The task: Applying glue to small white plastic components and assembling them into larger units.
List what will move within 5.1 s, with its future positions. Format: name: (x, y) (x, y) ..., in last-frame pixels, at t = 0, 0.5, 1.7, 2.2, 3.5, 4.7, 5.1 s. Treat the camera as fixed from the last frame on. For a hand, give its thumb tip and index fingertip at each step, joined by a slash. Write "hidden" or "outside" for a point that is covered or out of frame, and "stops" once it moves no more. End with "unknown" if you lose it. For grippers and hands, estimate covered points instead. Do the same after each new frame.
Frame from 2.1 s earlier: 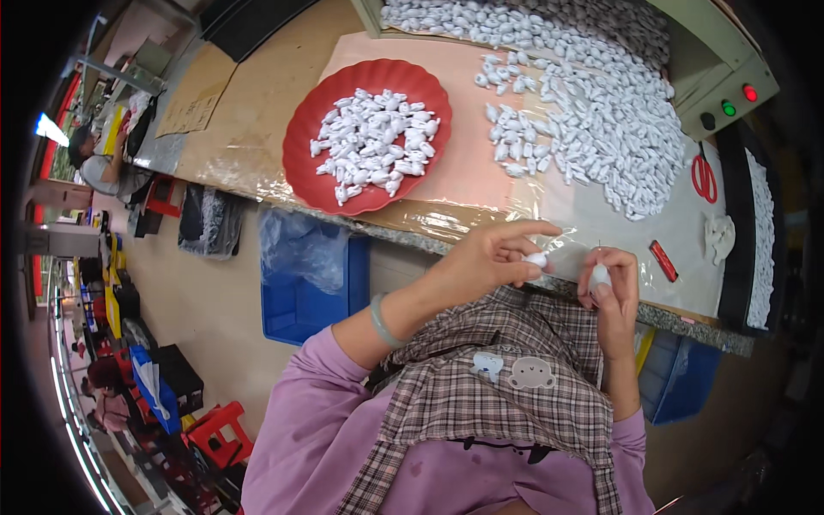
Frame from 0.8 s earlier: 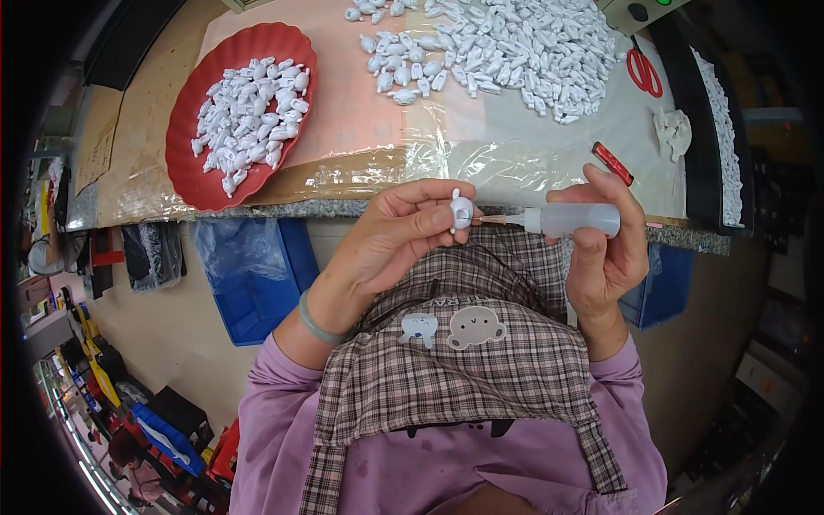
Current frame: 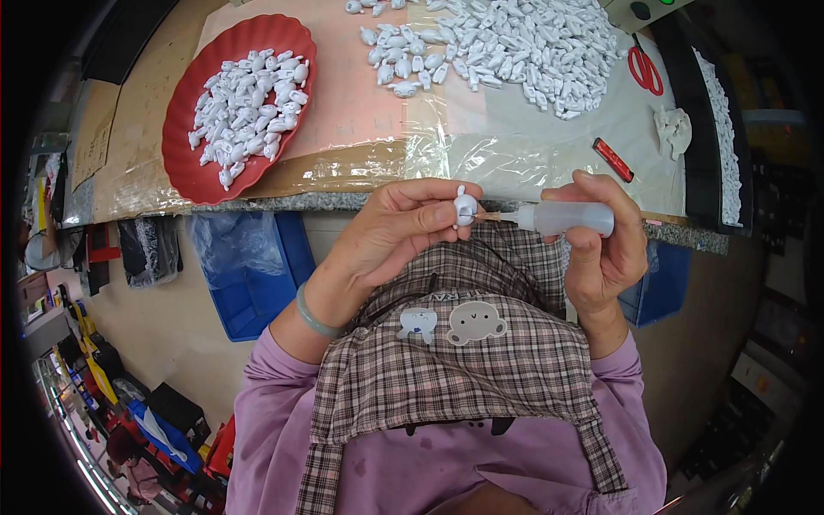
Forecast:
translucent glue bottle: (565, 219) (562, 230) (542, 136) (482, 92) (511, 202) (507, 242) (507, 259)
round white plastic socket piece: (465, 209) (461, 212) (429, 193) (420, 192) (439, 193) (441, 222) (442, 241)
tapered white plastic piece: hidden hidden hidden hidden (457, 195) (454, 224) (458, 242)
left hand: (446, 206)/(470, 189) (445, 208)/(461, 195) (417, 192)/(428, 178) (407, 192)/(421, 179) (432, 201)/(444, 175) (437, 232)/(444, 204) (440, 251)/(443, 226)
right hand: (573, 232)/(581, 170) (559, 256)/(585, 187) (526, 139)/(533, 110) (500, 92)/(478, 77) (470, 201)/(464, 183) (462, 227)/(466, 210) (457, 247)/(463, 232)

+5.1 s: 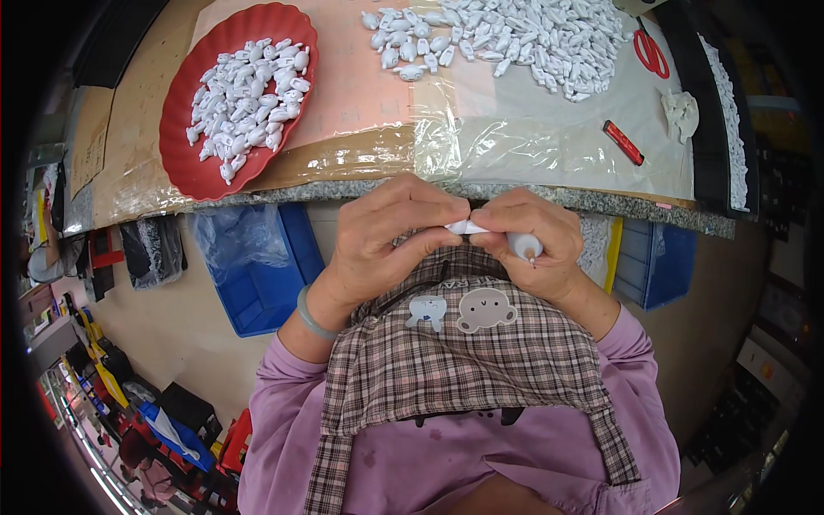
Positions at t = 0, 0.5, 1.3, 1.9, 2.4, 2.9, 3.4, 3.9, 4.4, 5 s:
translucent glue bottle: (524, 245) (525, 252) (540, 188) (541, 199) (544, 199) (568, 180) (600, 181) (584, 193) (581, 199) (568, 212)
round white plastic socket piece: (457, 228) (464, 232) (430, 182) hidden hidden hidden hidden hidden hidden hidden
tapered white plastic piece: (474, 228) (478, 231) (435, 161) hidden hidden hidden hidden hidden hidden hidden
round white plastic socket piece: (411, 73) (411, 73) (411, 73) (411, 73) (418, 71) (466, 159) (476, 171) (475, 178) (474, 189) (464, 182)
left hand: (455, 238)/(458, 213) (461, 239)/(466, 214) (407, 170)/(440, 153) (252, 77)/(231, 49) (416, 86)/(422, 63) (445, 149)/(467, 138) (460, 173)/(481, 146) (462, 184)/(481, 154) (469, 197)/(477, 170) (465, 195)/(463, 168)
right hand: (472, 234)/(479, 218) (473, 240)/(486, 222) (494, 190)/(490, 151) (502, 197)/(500, 174) (501, 201)/(503, 173) (553, 184)/(554, 150) (606, 185)/(612, 136) (587, 203)/(598, 147) (579, 210)/(594, 158) (540, 236)/(582, 182)

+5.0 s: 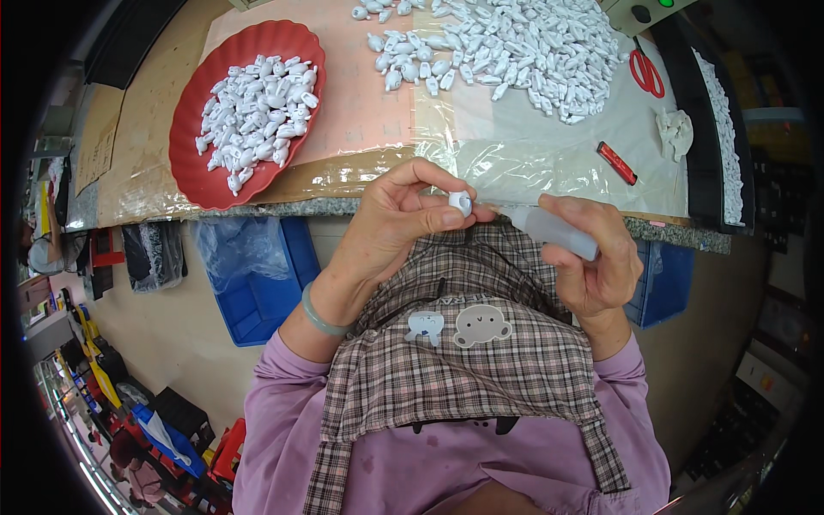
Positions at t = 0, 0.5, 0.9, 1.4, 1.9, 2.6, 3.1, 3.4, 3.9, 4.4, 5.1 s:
translucent glue bottle: (556, 230) (551, 222) (569, 159) (518, 100) (541, 146) (527, 211) (524, 228) (522, 230) (521, 244) (531, 226) (527, 233)
round white plastic socket piece: (460, 202) (458, 195) (442, 187) (432, 180) (440, 185) (460, 204) (460, 218) (460, 220) (455, 220) (342, 147) hidden
tapered white plastic piece: (500, 91) (500, 91) (500, 91) (496, 119) (492, 150) (477, 208) (473, 220) (473, 220) (469, 222) (364, 141) hidden
left hand: (460, 214)/(459, 188) (457, 205)/(455, 179) (439, 198)/(447, 161) (424, 189)/(437, 158) (433, 192)/(447, 165) (458, 218)/(467, 185) (458, 233)/(469, 198) (457, 236)/(468, 201) (454, 234)/(464, 203) (341, 159)/(341, 133) (399, 80)/(385, 64)
right hand: (530, 253)/(569, 202) (533, 237)/(565, 190) (552, 161)/(564, 132) (523, 106)/(507, 86) (503, 150)/(496, 144) (485, 211)/(489, 199) (479, 224)/(484, 214) (479, 224)/(483, 216) (473, 230)/(483, 214) (492, 220)/(496, 200) (492, 225)/(494, 211)

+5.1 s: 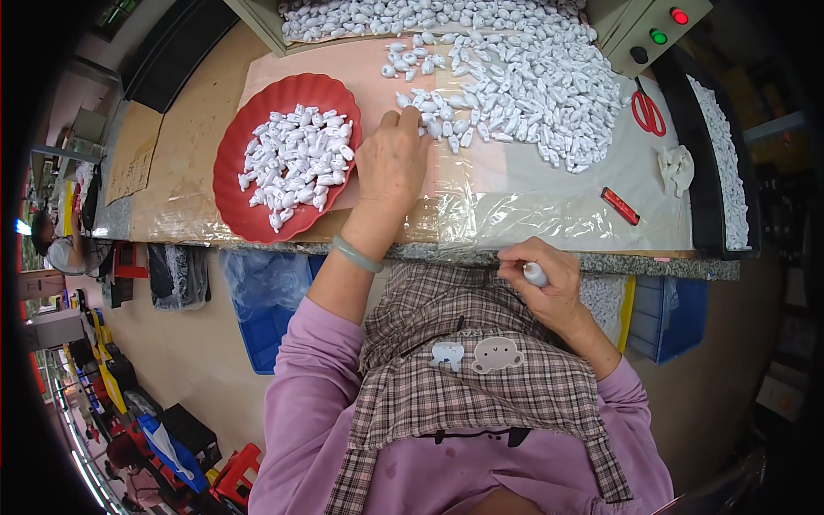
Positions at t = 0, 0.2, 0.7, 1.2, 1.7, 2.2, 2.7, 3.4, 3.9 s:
translucent glue bottle: (536, 274) (545, 259) (583, 229) (574, 250) (569, 250) (566, 259) (555, 265) (560, 250) (582, 222)
round white plastic socket piece: (431, 132) (435, 130) (482, 232) (484, 241) (485, 244) (484, 249) (478, 238) (479, 239) (464, 235)
left hand: (426, 137)/(413, 122) (443, 154)/(436, 132) (467, 228)/(488, 208) (473, 240)/(490, 218) (476, 243)/(490, 226) (478, 254)/(483, 236) (476, 251)/(473, 229) (476, 249)/(480, 224) (459, 243)/(465, 220)
right hand: (505, 267)/(506, 255) (521, 262)/(526, 233) (576, 234)/(584, 203) (582, 252)/(583, 214) (574, 253)/(579, 221) (561, 274)/(578, 234) (539, 285)/(564, 241) (561, 257)/(570, 221) (569, 228)/(581, 201)

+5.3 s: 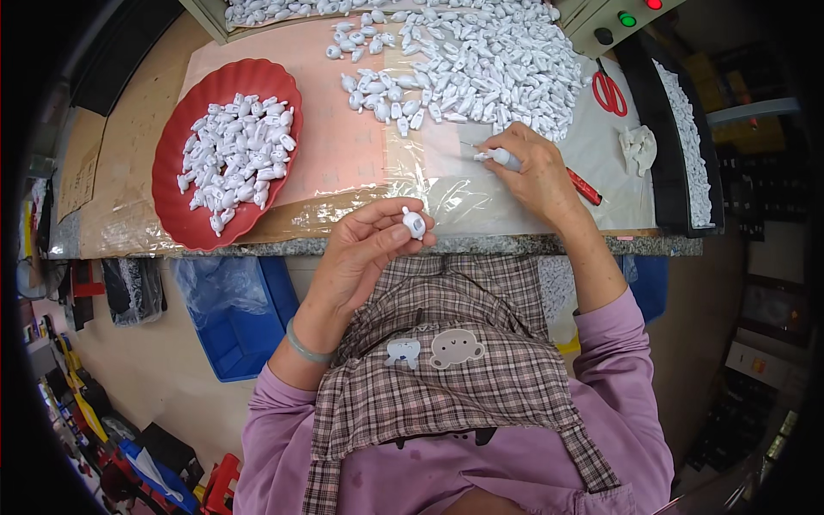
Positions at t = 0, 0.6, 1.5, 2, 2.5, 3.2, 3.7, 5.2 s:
translucent glue bottle: (505, 158) (501, 230) (503, 250) (505, 255) (503, 259) (502, 247) (503, 257) (499, 304)
round white plastic socket piece: (413, 224) (426, 228) (433, 238) (434, 238) (435, 237) (437, 237) (441, 245) (441, 272)
tapered white plastic piece: (482, 157) (446, 229) (450, 240) (452, 240) (449, 243) (452, 241) (454, 248) (451, 275)
left hand: (404, 227)/(418, 205) (422, 238)/(430, 213) (428, 251)/(434, 221) (433, 251)/(437, 221) (429, 242)/(439, 222) (430, 249)/(438, 214) (437, 255)/(447, 225) (446, 284)/(454, 252)
right hand: (496, 163)/(495, 148) (459, 231)/(457, 221) (461, 246)/(462, 234) (460, 249)/(463, 234) (460, 249)/(462, 236) (459, 247)/(459, 233) (459, 250)/(459, 240) (456, 282)/(461, 275)

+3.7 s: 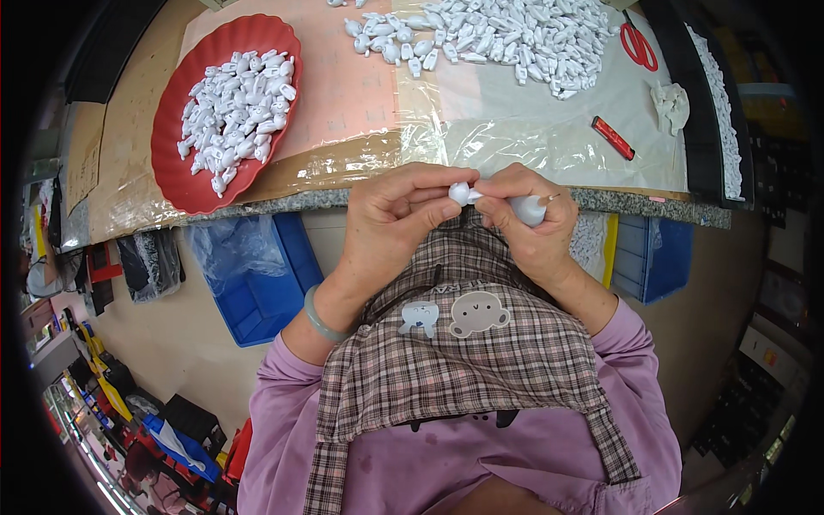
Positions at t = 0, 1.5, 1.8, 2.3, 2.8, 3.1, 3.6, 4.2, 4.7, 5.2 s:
translucent glue bottle: (529, 209) (526, 261) (524, 262) (524, 257) (542, 232) (540, 230) (537, 223) (537, 194) (557, 174) (585, 165)
round white plastic socket piece: (460, 193) (459, 224) (459, 227) (454, 221) (286, 134) hidden hidden hidden hidden hidden
tapered white plastic piece: (474, 197) (471, 227) (471, 228) (477, 226) (306, 121) hidden hidden hidden hidden hidden
round white plastic socket piece: (391, 53) (391, 53) (391, 53) (391, 53) (391, 53) (391, 53) hidden hidden (429, 93) (471, 170)
left hand: (455, 205)/(466, 171) (465, 237)/(474, 201) (468, 239)/(475, 205) (464, 232)/(478, 200) (296, 142)/(291, 107) (272, 108)/(274, 72) (399, 60)/(395, 46) (390, 82)/(395, 65) (424, 107)/(428, 93) (449, 166)/(467, 149)
right hand: (480, 200)/(480, 188) (476, 236)/(482, 226) (475, 237)/(481, 228) (471, 236)/(487, 222) (490, 220)/(512, 205) (494, 215)/(512, 205) (496, 210)/(508, 203) (507, 195)/(517, 160) (546, 177)/(540, 149) (568, 174)/(585, 147)

